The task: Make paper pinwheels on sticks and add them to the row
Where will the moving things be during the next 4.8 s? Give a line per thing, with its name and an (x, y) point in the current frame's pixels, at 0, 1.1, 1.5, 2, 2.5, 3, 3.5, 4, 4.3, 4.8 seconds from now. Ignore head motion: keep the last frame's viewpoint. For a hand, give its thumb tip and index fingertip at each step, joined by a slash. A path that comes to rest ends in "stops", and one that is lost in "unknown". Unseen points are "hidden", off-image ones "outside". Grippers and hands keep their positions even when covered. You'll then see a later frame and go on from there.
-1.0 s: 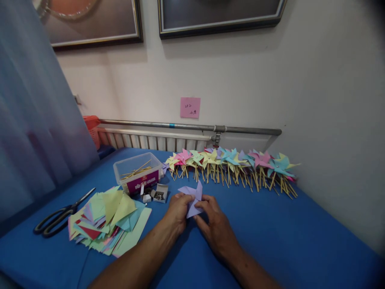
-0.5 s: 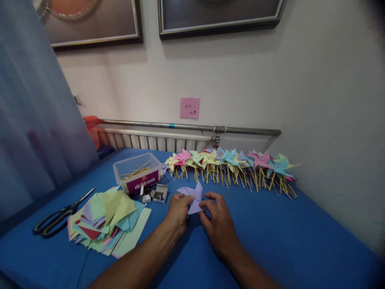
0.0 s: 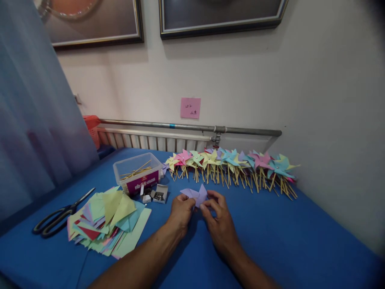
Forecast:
purple paper pinwheel: (197, 197) (200, 200) (200, 200) (202, 203) (203, 204) stops
left hand: (199, 200)/(195, 201) (201, 202)/(200, 200) (203, 203)/(202, 201) (203, 202)/(200, 202) (204, 204)/(203, 203) (204, 205)/(200, 206) (205, 206)/(203, 205) (206, 207)/(205, 206) (204, 206)/(201, 206) (206, 206)/(202, 206)
right hand: (202, 204)/(199, 208) (202, 207)/(204, 214) (202, 207)/(204, 214) (206, 199)/(207, 195) (203, 202)/(201, 204) stops

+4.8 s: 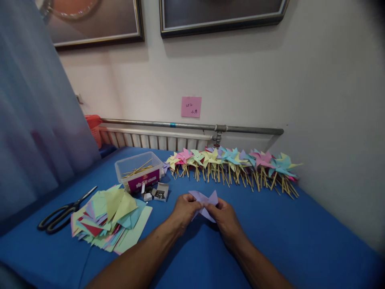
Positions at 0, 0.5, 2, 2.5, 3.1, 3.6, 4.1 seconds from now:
purple paper pinwheel: (204, 204) (204, 203) (213, 198) stops
left hand: (207, 204)/(202, 204) (198, 190)/(197, 198) (160, 193)/(161, 194) (161, 194)/(162, 196) (162, 194)/(164, 196) (162, 191)/(164, 192) (163, 186)/(165, 187)
right hand: (202, 202)/(202, 202) (204, 201)/(204, 202) (212, 197)/(214, 198) stops

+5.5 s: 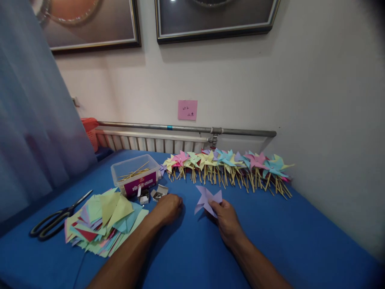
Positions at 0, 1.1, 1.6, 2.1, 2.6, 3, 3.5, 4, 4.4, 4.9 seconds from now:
purple paper pinwheel: (208, 201) (203, 203) stops
left hand: (179, 208)/(180, 210) (198, 204)/(201, 206) (196, 203)/(197, 207) (195, 204)/(197, 207) (195, 204)/(196, 206) (194, 204)/(196, 206) (195, 204)/(196, 206) (194, 205)/(196, 206) (195, 204)/(196, 204) (192, 193)/(189, 194)
right hand: (206, 199)/(207, 199) (201, 200)/(200, 202) (200, 201)/(199, 202) (199, 201)/(198, 202) (199, 201)/(198, 202) (199, 202)/(200, 204) (199, 202)/(200, 205) (198, 203)/(198, 205) (198, 203)/(198, 203) (201, 200)/(199, 199)

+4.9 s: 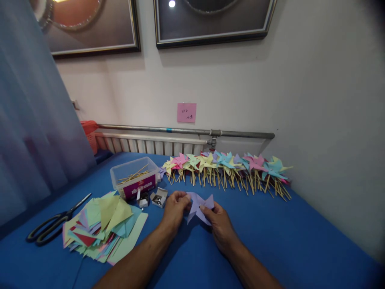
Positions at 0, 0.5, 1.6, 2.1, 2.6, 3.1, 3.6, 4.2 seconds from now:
thin wooden stick: hidden hidden hidden hidden hidden hidden (175, 190) (188, 203)
left hand: (191, 195)/(188, 197) (199, 209)/(199, 207) (201, 209)/(200, 207) (201, 207)/(199, 207) (146, 163)/(147, 166) unknown

